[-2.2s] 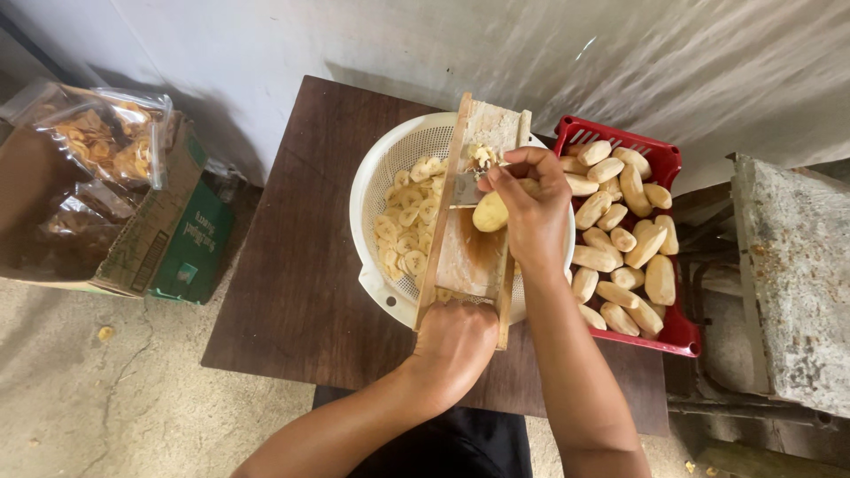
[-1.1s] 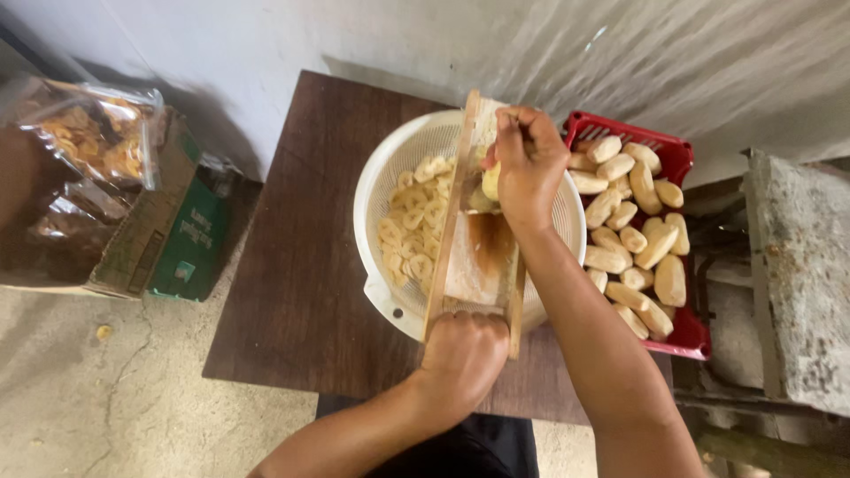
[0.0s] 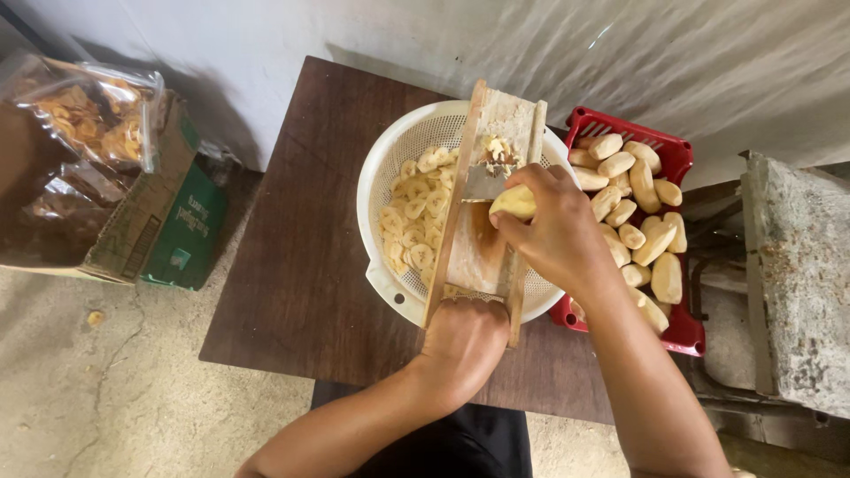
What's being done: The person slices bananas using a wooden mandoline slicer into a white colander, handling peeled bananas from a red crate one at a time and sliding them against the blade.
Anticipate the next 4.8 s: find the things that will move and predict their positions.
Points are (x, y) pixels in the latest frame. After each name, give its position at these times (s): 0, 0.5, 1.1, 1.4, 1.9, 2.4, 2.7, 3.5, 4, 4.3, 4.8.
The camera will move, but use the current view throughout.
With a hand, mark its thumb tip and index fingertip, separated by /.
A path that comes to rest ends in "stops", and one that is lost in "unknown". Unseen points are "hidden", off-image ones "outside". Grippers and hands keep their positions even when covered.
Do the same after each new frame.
peeled banana: (515, 204) (505, 153) (512, 212) (497, 189) (513, 191) (510, 191) (509, 157) (505, 154) (513, 221) (509, 191) (533, 176)
right hand: (498, 218)/(510, 184) (490, 164)/(501, 132) (498, 218)/(510, 183) (489, 199)/(494, 171) (498, 208)/(523, 159) (495, 201)/(519, 163) (491, 166)/(518, 134) (490, 162)/(512, 129) (504, 235)/(519, 193) (497, 196)/(512, 163) (518, 188)/(541, 142)

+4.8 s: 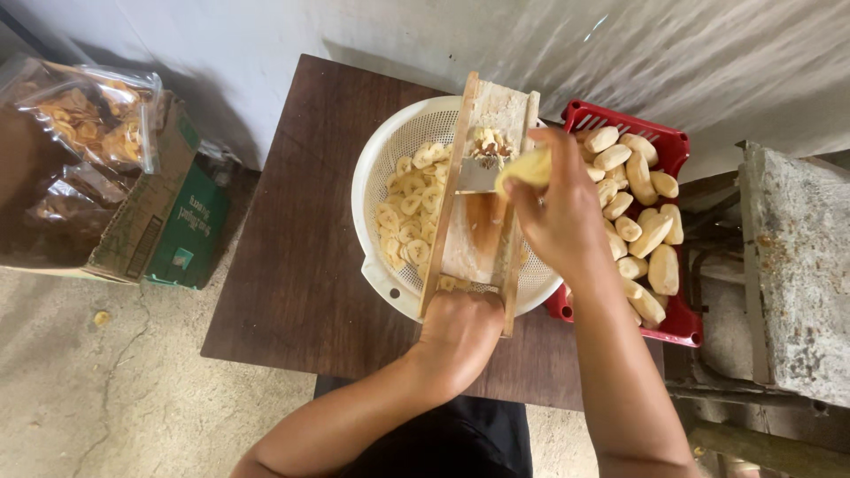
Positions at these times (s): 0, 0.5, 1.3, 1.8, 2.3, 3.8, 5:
peeled banana: (527, 170) (501, 176) (498, 195) (505, 147) (499, 184) (501, 216) (496, 189)
right hand: (513, 182)/(535, 136) (494, 186)/(502, 149) (494, 209)/(500, 164) (498, 156)/(514, 106) (490, 189)/(498, 156) (500, 229)/(510, 184) (487, 199)/(498, 163)

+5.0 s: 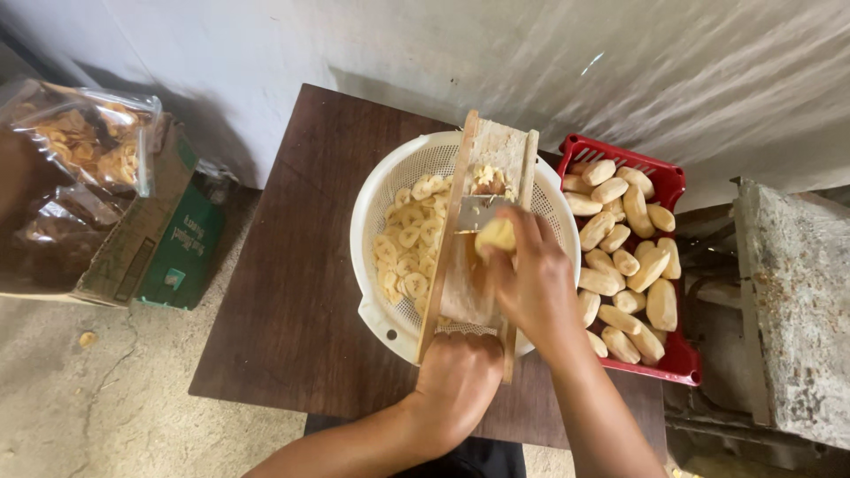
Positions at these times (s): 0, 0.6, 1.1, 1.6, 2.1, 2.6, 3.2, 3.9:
peeled banana: (497, 236) (509, 247) (503, 189) (498, 253) (484, 183) (502, 250) (503, 208) (479, 181)
right hand: (488, 246)/(499, 210) (498, 256)/(512, 212) (497, 201)/(507, 166) (489, 261)/(497, 226) (481, 195)/(488, 157) (492, 256)/(521, 235) (493, 188)/(507, 194) (471, 190)/(497, 187)

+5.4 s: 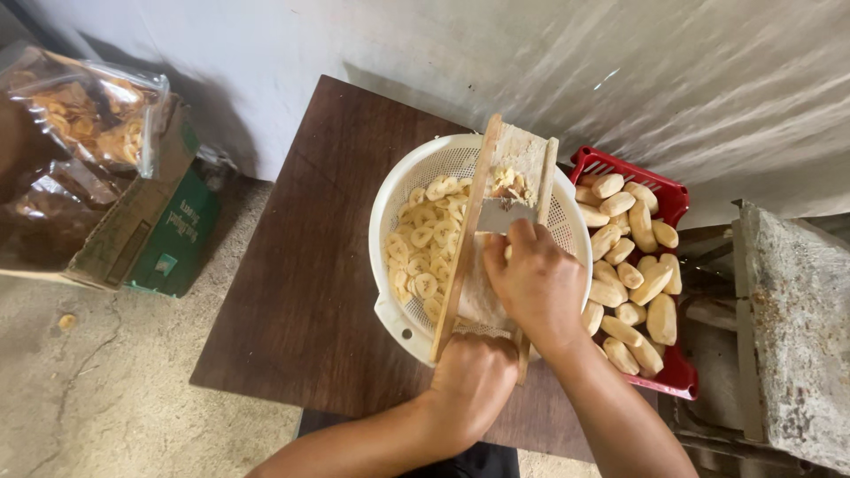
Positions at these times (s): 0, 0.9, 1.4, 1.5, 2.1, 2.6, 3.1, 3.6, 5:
peeled banana: (510, 251) (507, 251) (512, 209) (515, 241) (515, 176) (519, 267) (523, 206) (509, 228) (526, 262)
left hand: (494, 371)/(494, 371) (494, 358)/(493, 360) (492, 357)/(492, 360) (496, 353)/(494, 355) (494, 355)/(494, 360) (495, 355)/(496, 358) (496, 362)/(494, 365) (496, 353)/(496, 356) (495, 354)/(495, 355)
right hand: (497, 236)/(517, 250) (493, 235)/(513, 249) (506, 180)/(532, 181) (495, 222)/(524, 216) (500, 164)/(526, 168) (498, 254)/(525, 248) (526, 172)/(548, 178) (494, 212)/(516, 218) (506, 256)/(531, 253)

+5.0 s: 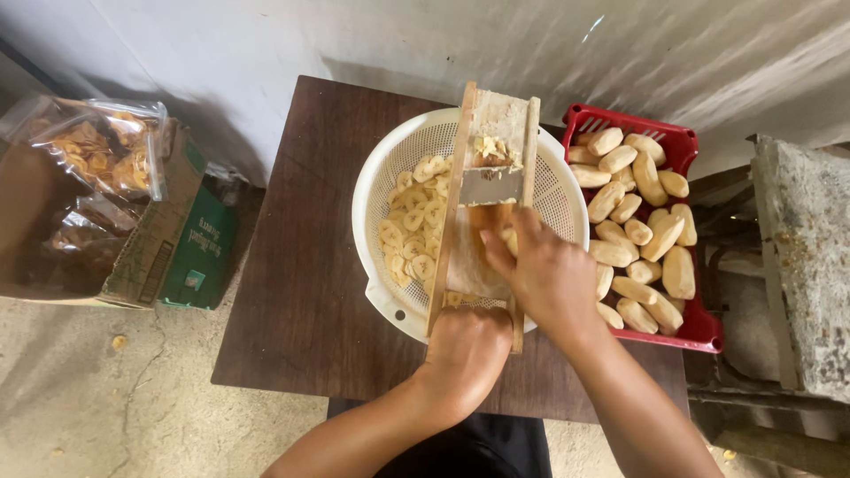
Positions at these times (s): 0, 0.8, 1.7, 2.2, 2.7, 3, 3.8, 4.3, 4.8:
peeled banana: (510, 240) hidden (492, 258) (489, 162) (483, 162) (479, 162) (479, 153) (485, 264) (476, 147)
right hand: (488, 236)/(515, 230) (478, 231)/(503, 226) (470, 256)/(501, 244) (475, 142)/(506, 138) (464, 206)/(493, 191) (465, 141)/(499, 140) (463, 154)/(497, 146) (474, 269)/(499, 243) (469, 149)/(493, 134)

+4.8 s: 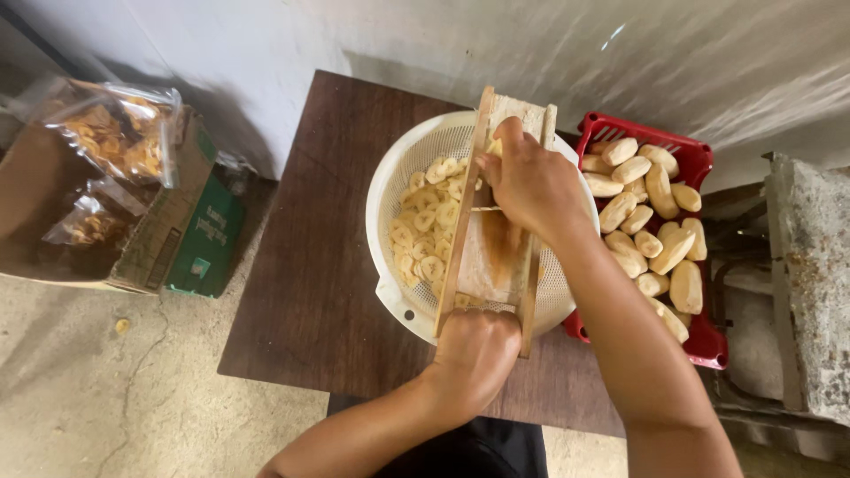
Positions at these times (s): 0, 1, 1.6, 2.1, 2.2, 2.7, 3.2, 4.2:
wooden mandoline slicer: (497, 220) (490, 218) (491, 225) (487, 224) (490, 221) (500, 199) (488, 199) (506, 217)
peeled banana: (494, 153) (494, 191) (530, 208) (506, 200) (516, 193) (560, 266) (534, 221) (542, 237)
left hand: (494, 348)/(495, 351) (496, 344)/(496, 346) (499, 347)/(499, 349) (495, 345)/(496, 348) (493, 346)/(496, 351) (473, 292)/(462, 299) (438, 291)/(434, 299) (471, 323)/(452, 332)
right hand: (487, 154)/(511, 140) (493, 205)/(496, 171) (525, 215)/(536, 175) (500, 208)/(509, 171) (511, 207)/(521, 174) (577, 244)/(564, 241) (511, 212)/(516, 199) (549, 218)/(534, 199)

